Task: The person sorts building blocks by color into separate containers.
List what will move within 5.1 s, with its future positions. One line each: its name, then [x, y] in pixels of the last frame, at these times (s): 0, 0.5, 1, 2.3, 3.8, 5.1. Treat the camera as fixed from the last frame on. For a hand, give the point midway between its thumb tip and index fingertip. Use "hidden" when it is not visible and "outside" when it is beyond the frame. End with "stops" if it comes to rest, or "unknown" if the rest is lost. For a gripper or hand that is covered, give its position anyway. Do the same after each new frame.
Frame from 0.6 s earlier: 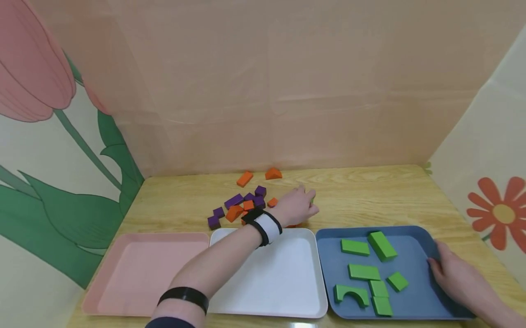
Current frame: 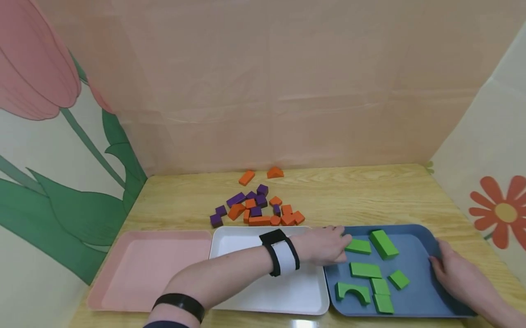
left hand: [358, 251] [364, 260] [380, 259] [266, 213] [234, 229] [229, 243]
right hand: [452, 252] [452, 253] [452, 251] [452, 252] [451, 248] [309, 213]

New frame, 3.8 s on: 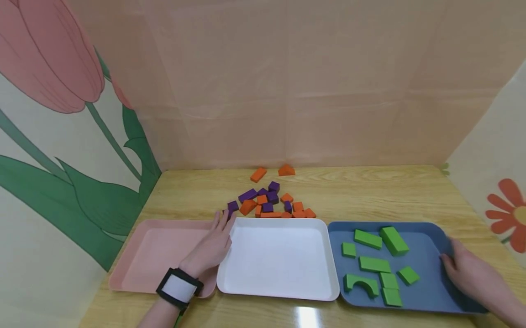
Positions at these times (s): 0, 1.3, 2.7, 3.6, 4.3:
orange square block: [310, 213] [308, 212] hidden hidden [315, 254]
left hand: [246, 224] [241, 237] [239, 232] stops
right hand: [466, 250] [321, 211] [324, 212] [311, 241] [310, 212]

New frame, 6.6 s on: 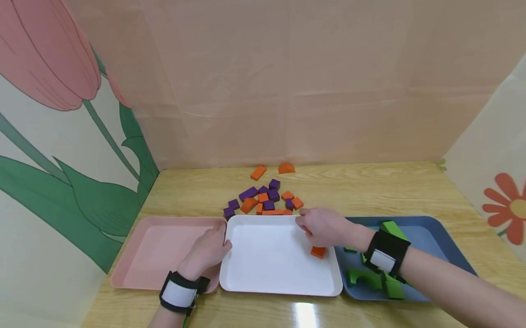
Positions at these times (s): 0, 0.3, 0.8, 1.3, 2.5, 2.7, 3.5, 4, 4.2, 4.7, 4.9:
orange square block: [297, 202] [297, 202] [297, 202] [297, 202] [305, 196] [304, 201] [300, 221] [298, 235] stops
right hand: [319, 232] [318, 237] [312, 217] [313, 197] [315, 200] [315, 204] [303, 238] [299, 235] [302, 220] [309, 182] [306, 176]

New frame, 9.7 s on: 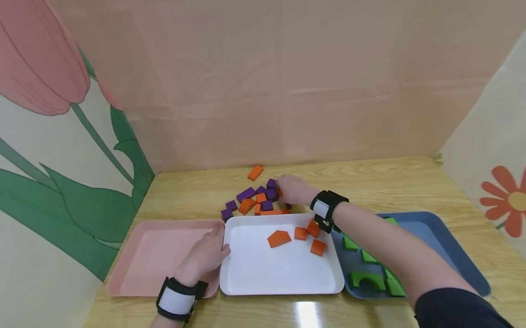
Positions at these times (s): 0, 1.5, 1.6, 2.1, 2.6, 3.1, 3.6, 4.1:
orange square block: [279, 192] hidden hidden [300, 246] stops
orange cylinder block: [285, 212] [285, 212] [285, 212] [285, 212] [285, 212] [285, 211] [284, 210] [285, 197]
right hand: [292, 197] [307, 246] [306, 249] [299, 228] [300, 219] [295, 206] [295, 207] [294, 202]

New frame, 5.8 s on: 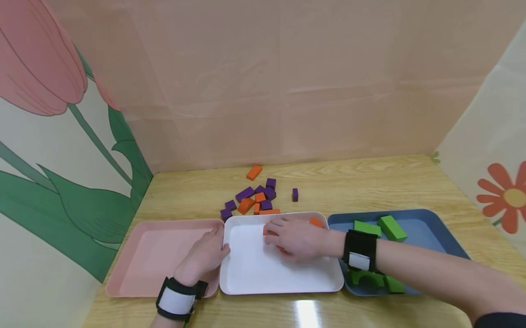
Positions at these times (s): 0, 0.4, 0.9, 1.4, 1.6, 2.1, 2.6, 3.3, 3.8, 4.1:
long orange rectangular block: [270, 211] [273, 210] [278, 208] [282, 207] [285, 203] [286, 196] [285, 208] [284, 203] [289, 217] [281, 245]
right hand: [284, 248] [280, 226] [279, 221] [294, 209] [295, 205] [295, 202] [297, 205] [295, 206] [297, 220] [292, 246]

